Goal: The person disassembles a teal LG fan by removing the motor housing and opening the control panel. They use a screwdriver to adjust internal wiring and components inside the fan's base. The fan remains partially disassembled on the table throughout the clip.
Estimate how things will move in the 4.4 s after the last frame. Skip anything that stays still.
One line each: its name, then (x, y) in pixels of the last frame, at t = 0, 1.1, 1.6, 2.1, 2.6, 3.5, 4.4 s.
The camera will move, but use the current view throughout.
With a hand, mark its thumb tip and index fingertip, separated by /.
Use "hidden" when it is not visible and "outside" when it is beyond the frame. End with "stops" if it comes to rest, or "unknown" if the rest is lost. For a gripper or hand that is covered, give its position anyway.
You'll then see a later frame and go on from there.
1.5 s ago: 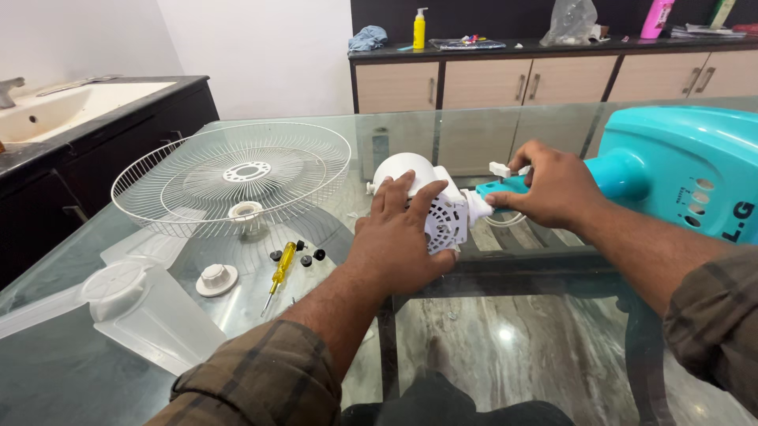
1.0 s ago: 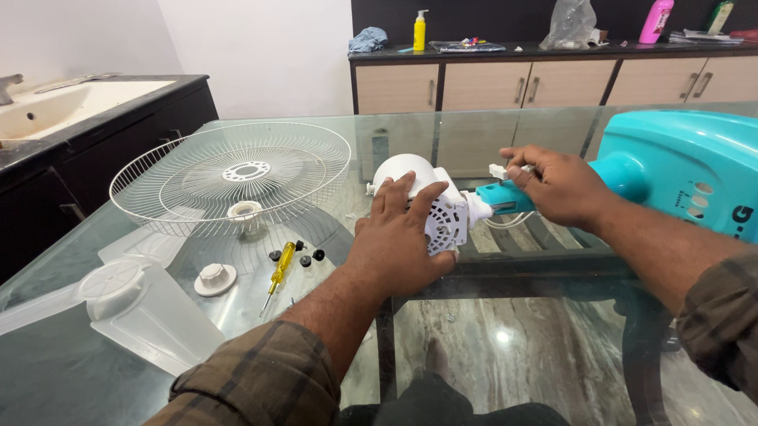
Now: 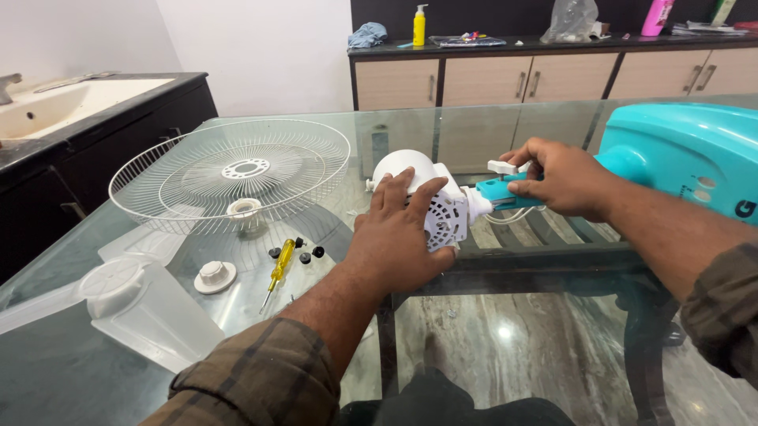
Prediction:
teal fan body with white motor: (610, 168) (591, 177) (596, 179) (600, 177) (570, 183) (579, 189) (564, 189)
left hand: (448, 258)/(440, 179) (444, 255)/(438, 177) (439, 251)/(401, 183) (432, 261)/(377, 202) (385, 228)/(351, 221) (379, 242)/(379, 229) (443, 204)/(399, 178)
right hand: (513, 190)/(515, 169) (543, 230)/(545, 230) (551, 234)/(552, 234) (552, 238)/(560, 237) (592, 209)/(614, 199) (714, 204)/(672, 199) (610, 230)/(603, 228)

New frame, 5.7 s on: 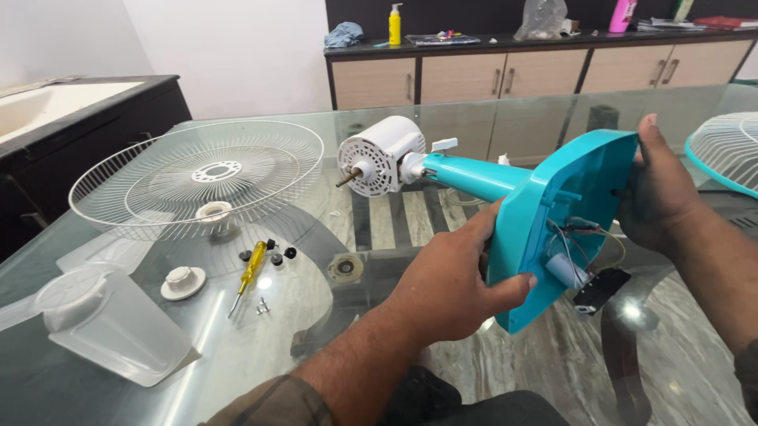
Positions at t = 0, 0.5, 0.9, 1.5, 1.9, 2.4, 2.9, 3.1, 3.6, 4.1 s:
teal fan body with white motor: (515, 189) (518, 196) (504, 195) (472, 182) (459, 178) (478, 195) (458, 186) stops
left hand: (526, 287)/(511, 195) (482, 261)/(468, 181) (391, 194)/(386, 192) (507, 217)/(446, 138) (539, 240)/(536, 171) (476, 245)/(480, 173) (377, 204)/(382, 144) (374, 214)/(367, 144) (364, 232)/(355, 224) (367, 233)/(359, 232)
right hand: (653, 119)/(583, 152) (672, 133)/(617, 146) (631, 164)/(591, 196) (528, 183)/(507, 194) (487, 146)/(441, 160) (480, 167)/(463, 174) (479, 178)/(459, 194) (482, 195)/(465, 217) (642, 213)/(684, 178) (625, 219)/(674, 186)

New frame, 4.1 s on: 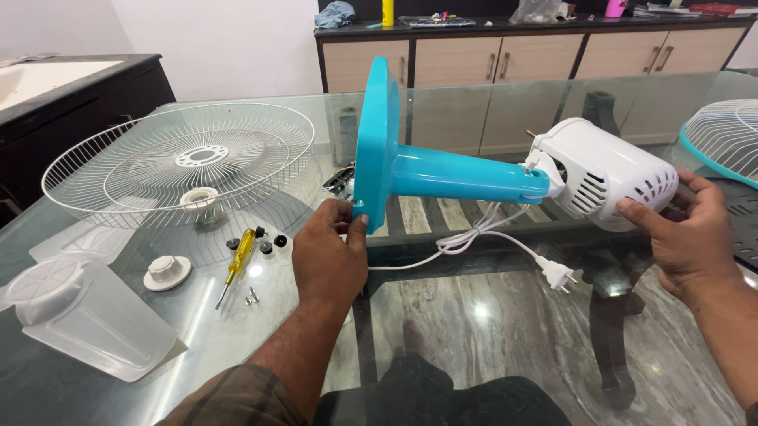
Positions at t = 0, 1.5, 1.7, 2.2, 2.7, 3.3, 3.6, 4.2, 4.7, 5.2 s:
left hand: (364, 219)/(356, 218) (393, 229)/(365, 234) (399, 227)/(350, 195) (378, 217)/(369, 230) (377, 219)/(364, 238) (380, 218)/(362, 246) (380, 216)/(363, 237) (384, 217)/(363, 244) (372, 211)/(344, 191) (371, 217)/(363, 226)
right hand: (624, 207)/(673, 175) (614, 195)/(681, 185) (602, 186)/(639, 170) (524, 156)/(519, 145) (528, 156)/(537, 154) (523, 162)/(528, 151) (540, 156)/(533, 133) (529, 170)/(534, 147) (537, 163)/(516, 141) (530, 163)/(520, 146)

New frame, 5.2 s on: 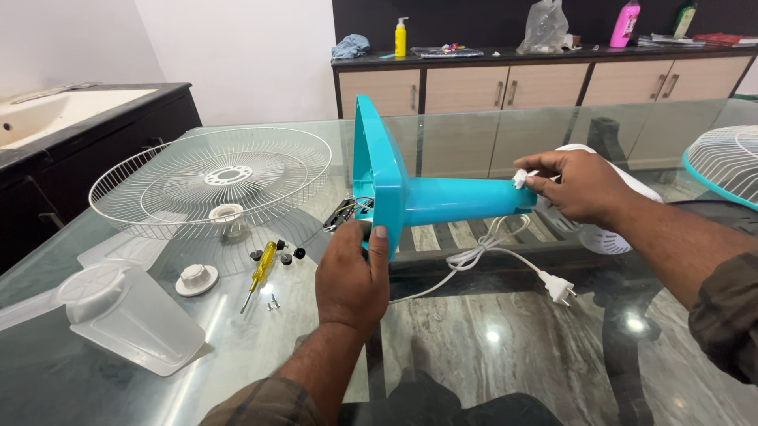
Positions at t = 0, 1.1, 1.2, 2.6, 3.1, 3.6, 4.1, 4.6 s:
left hand: (382, 228)/(374, 237) (380, 226)/(370, 256) stops
right hand: (529, 183)/(520, 167) (520, 181)/(530, 177) (518, 182)/(531, 181) (527, 180)/(535, 160) (526, 189)/(530, 175) (514, 215)/(535, 184) (522, 219)/(514, 167) (525, 218)/(513, 164)

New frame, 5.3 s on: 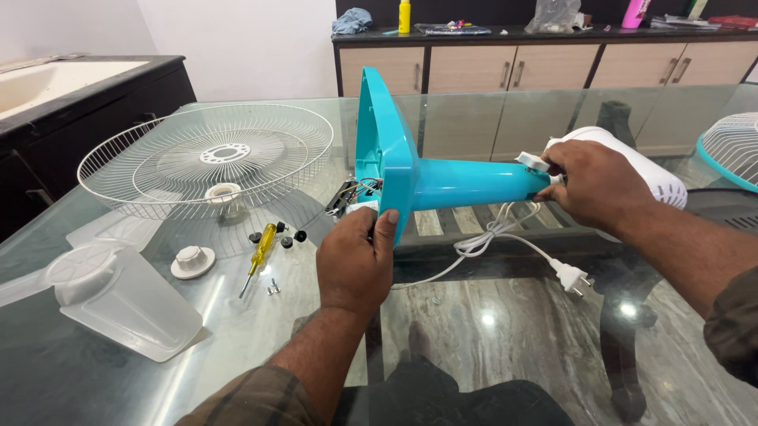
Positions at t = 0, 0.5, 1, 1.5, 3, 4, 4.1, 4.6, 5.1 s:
left hand: (393, 210)/(375, 241) (393, 211)/(377, 239) (383, 188)/(373, 201) (395, 137)/(390, 173) (396, 109)/(395, 146) (395, 107)/(396, 140) stops
right hand: (535, 196)/(546, 165) (526, 164)/(541, 170) (531, 149)/(532, 141) (520, 169)/(532, 163) (539, 148)/(533, 146) (544, 182)/(520, 161) (543, 182)/(522, 160) (528, 154)/(552, 177) (525, 148)/(549, 178)

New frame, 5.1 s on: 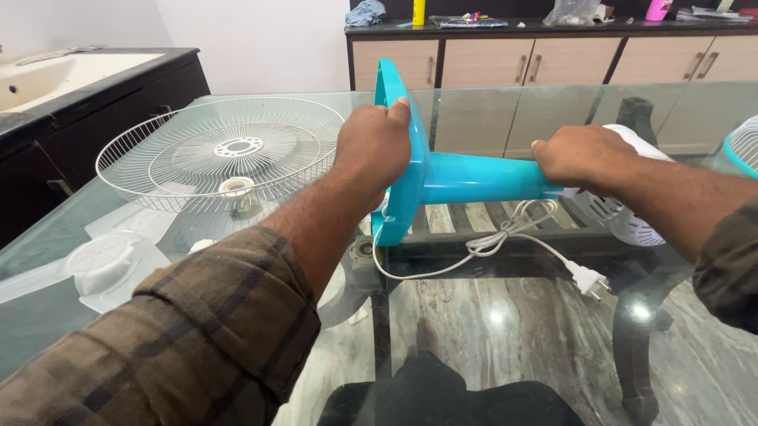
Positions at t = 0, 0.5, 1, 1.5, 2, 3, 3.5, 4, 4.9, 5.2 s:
teal fan body with white motor: (478, 178) (477, 175) (480, 174) (477, 180) (473, 177) (492, 173) (499, 165) (495, 163) (497, 159) (529, 160)
left hand: (402, 101)/(405, 137) (410, 101)/(414, 139) (420, 108)/(416, 146) (416, 116)/(417, 152) (366, 121)/(387, 163) (425, 263)/(427, 242) (401, 241)/(397, 231) (362, 232)/(356, 215) (376, 233)/(367, 222) (380, 232)/(370, 224)
right hand: (540, 145)/(565, 177) (550, 173)/(543, 182) (550, 167)/(536, 173) (547, 173)/(535, 181) (645, 199)/(667, 204) (608, 185)/(634, 193) (588, 171)/(591, 185) (437, 234)/(496, 194) (536, 225)/(531, 186) (585, 214)/(576, 193)

